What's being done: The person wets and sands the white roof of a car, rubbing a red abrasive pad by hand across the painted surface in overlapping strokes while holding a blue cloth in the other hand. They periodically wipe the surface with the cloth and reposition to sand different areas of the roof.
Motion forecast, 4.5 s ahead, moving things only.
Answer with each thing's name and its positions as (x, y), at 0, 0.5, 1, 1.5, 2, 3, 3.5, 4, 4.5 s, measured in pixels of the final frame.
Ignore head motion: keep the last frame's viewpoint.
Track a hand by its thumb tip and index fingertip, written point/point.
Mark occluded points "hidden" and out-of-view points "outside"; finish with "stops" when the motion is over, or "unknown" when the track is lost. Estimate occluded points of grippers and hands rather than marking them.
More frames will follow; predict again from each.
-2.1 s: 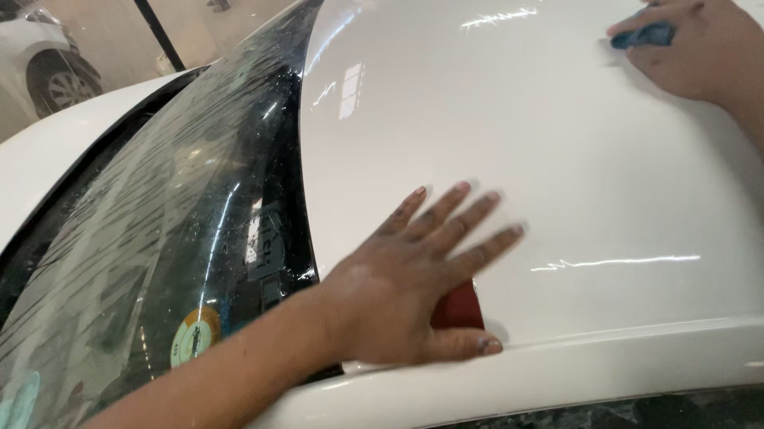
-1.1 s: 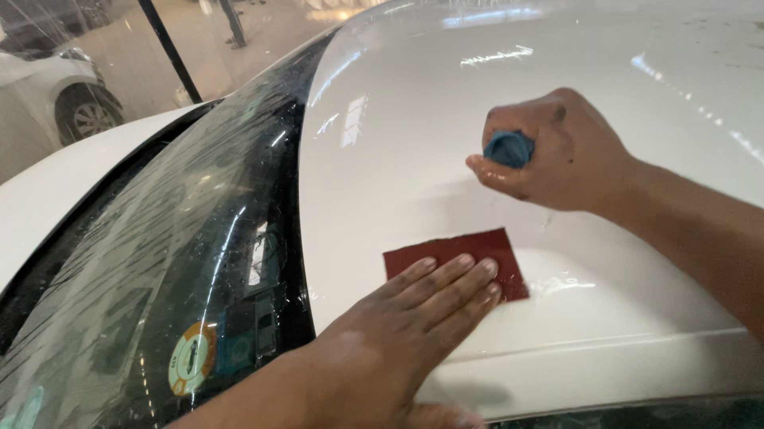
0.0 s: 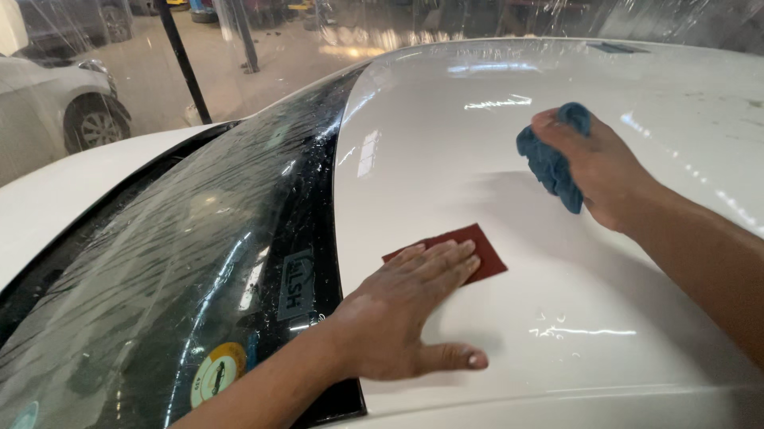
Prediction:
red abrasive pad: (451, 256) (449, 246) (479, 174) (440, 151) (472, 137) (512, 116) (531, 121) (494, 109) (474, 133)
blue cloth: (554, 155) (338, 231) (350, 248) (346, 248) (346, 252) (341, 253) (345, 254) stops
left hand: (480, 371)/(464, 256) (351, 206)/(335, 186) (378, 299)/(362, 205) (377, 284)/(363, 202) (379, 287)/(361, 208) (373, 283)/(357, 206) (377, 282)/(363, 209) (380, 280)/(360, 214) (380, 279)/(360, 215)
right hand: (540, 114)/(534, 121) (465, 298)/(434, 273) (469, 242)/(483, 182) (435, 208)/(447, 154) (457, 182)/(472, 138) (496, 131)/(508, 110) (548, 99)/(532, 100) (497, 107)/(531, 101) (489, 140)/(480, 136)

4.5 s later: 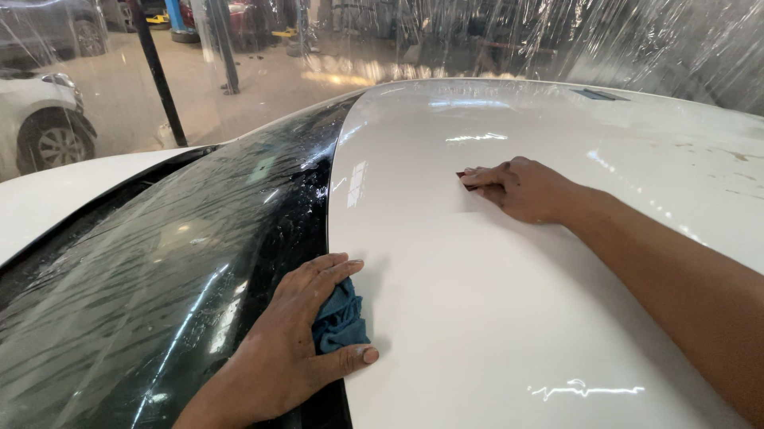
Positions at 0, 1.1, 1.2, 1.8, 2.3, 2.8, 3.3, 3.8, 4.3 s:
red abrasive pad: (468, 180) (456, 176) (471, 170) (443, 186) (491, 164) (446, 189) (496, 168) (479, 178) (476, 176)
left hand: (378, 351)/(354, 271) (380, 334)/(367, 268) (378, 330)/(363, 263) (376, 336)/(362, 273) stops
right hand: (485, 188)/(474, 183) (483, 188)/(470, 175) (487, 178)/(467, 168) (484, 190)/(467, 175) (506, 178)/(491, 168) (478, 201)/(480, 202) (514, 178)/(486, 175) (509, 186)/(480, 177) (495, 183)/(464, 179)

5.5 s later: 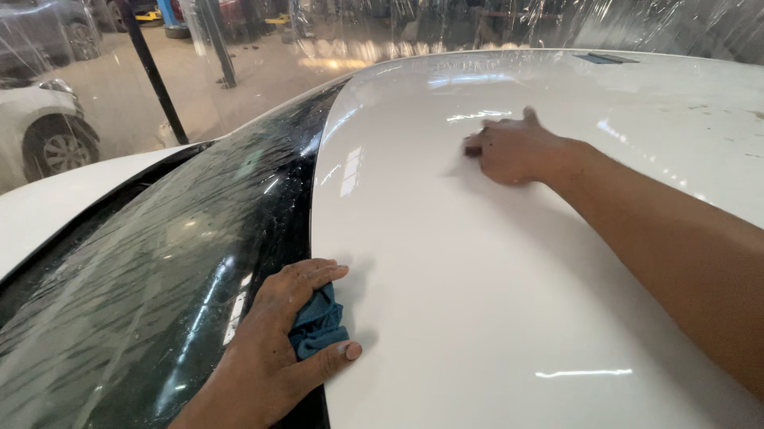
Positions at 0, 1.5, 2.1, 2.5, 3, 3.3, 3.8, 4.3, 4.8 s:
red abrasive pad: (473, 148) (446, 151) (479, 138) (468, 184) (474, 196) (474, 196) (474, 196) (477, 174) (468, 204)
blue cloth: (318, 323) (326, 326) (323, 325) (325, 328) (324, 326) (319, 327) (355, 242) (601, 161) (538, 100)
left hand: (354, 348)/(338, 280) (372, 360)/(345, 269) (368, 352)/(340, 272) (368, 351)/(344, 277) (367, 349)/(345, 278) (361, 348)/(339, 277) (345, 190)/(354, 195) (535, 186)/(472, 187) (601, 260)/(535, 186)
right hand: (500, 161)/(476, 155) (465, 162)/(456, 153) (489, 147)/(486, 141) (473, 217)/(444, 186) (482, 154)/(470, 140) (472, 155)/(459, 152) (420, 220)/(388, 137) (570, 171)/(604, 145) (508, 119)/(511, 109)

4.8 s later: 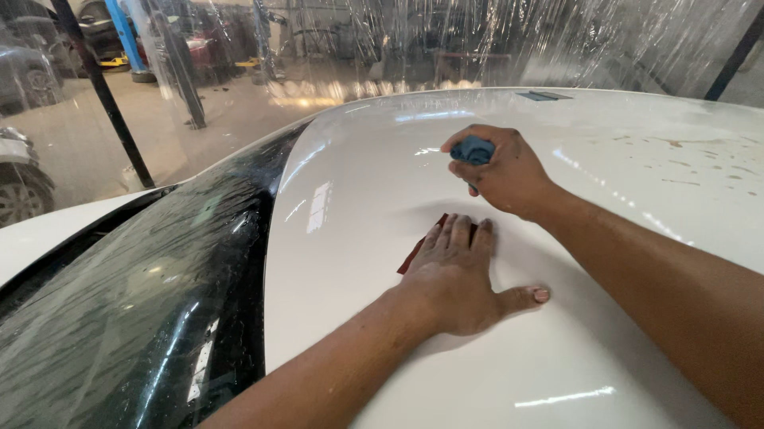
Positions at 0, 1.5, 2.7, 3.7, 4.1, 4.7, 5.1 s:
red abrasive pad: (427, 244) (423, 165) (618, 210) (682, 406) (696, 401) (326, 328) (376, 427)
blue cloth: (472, 151) (621, 192) (709, 181) (673, 186) (678, 191) (664, 193) (663, 193)
left hand: (537, 296)/(479, 227) (463, 197)/(427, 155) (633, 293)/(620, 215) outside outside outside/(326, 332) outside
right hand: (448, 169)/(450, 160) (586, 207)/(611, 195) (665, 199)/(693, 193) (638, 205)/(662, 184) (641, 209)/(667, 187) (616, 208)/(637, 188) (606, 210)/(637, 189)

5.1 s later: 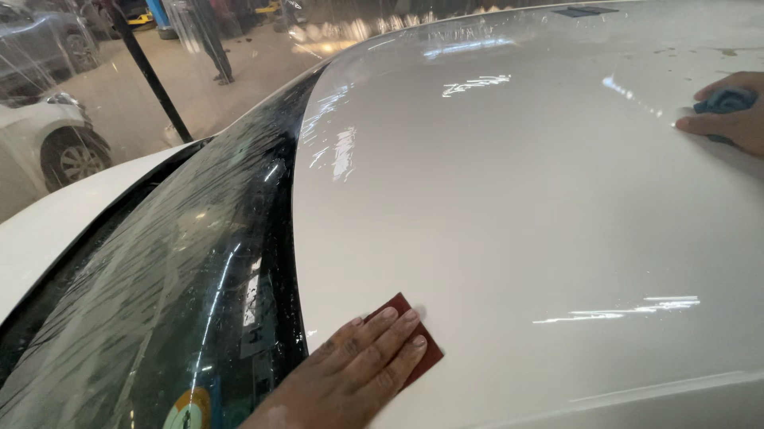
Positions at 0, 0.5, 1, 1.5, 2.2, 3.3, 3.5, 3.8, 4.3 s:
red abrasive pad: (403, 340) (433, 231) (450, 188) (454, 131) (575, 168) (471, 119) (322, 109) (397, 189) (329, 176)
left hand: (393, 408)/(417, 338) (440, 323)/(467, 221) (459, 295)/(458, 199) (494, 201)/(469, 131) (576, 261)/(590, 171) (477, 187)/(482, 125) (348, 119)/(324, 101) (387, 248)/(403, 179) (330, 249)/(316, 183)
right hand: (654, 129)/(695, 102) (663, 127)/(703, 104) (665, 129)/(703, 111) (668, 125)/(701, 113) (669, 122)/(698, 105) (676, 130)/(705, 106) (672, 128)/(705, 105) (666, 123)/(694, 101) (652, 118)/(675, 101)

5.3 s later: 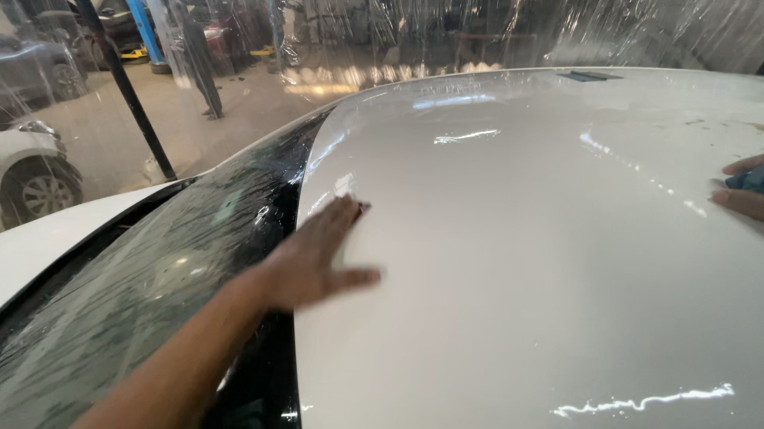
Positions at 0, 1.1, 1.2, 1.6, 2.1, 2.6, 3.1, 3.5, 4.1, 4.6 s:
red abrasive pad: (357, 211) (330, 187) (327, 176) (322, 229) (471, 202) (529, 233) hidden hidden hidden outside
blue cloth: (746, 181) (745, 182) (749, 184) (747, 181) (762, 183) (761, 183) (747, 180) (744, 178) (731, 179) (742, 180)
left hand: (375, 273)/(350, 206) (363, 214)/(323, 177) (371, 194)/(324, 169) (340, 270)/(311, 215) (480, 266)/(456, 193) (533, 326)/(518, 218) (651, 240)/(605, 171) (471, 158)/(429, 133) (515, 176)/(463, 142) (706, 364)/(685, 247)
right hand: (672, 191)/(684, 189) (673, 188)/(684, 194) (674, 191)/(682, 197) (678, 183)/(694, 175) (698, 199)/(730, 176) (708, 199)/(738, 179) (703, 198)/(724, 177) (702, 199)/(718, 175) (688, 199)/(705, 178) (697, 197)/(712, 177)

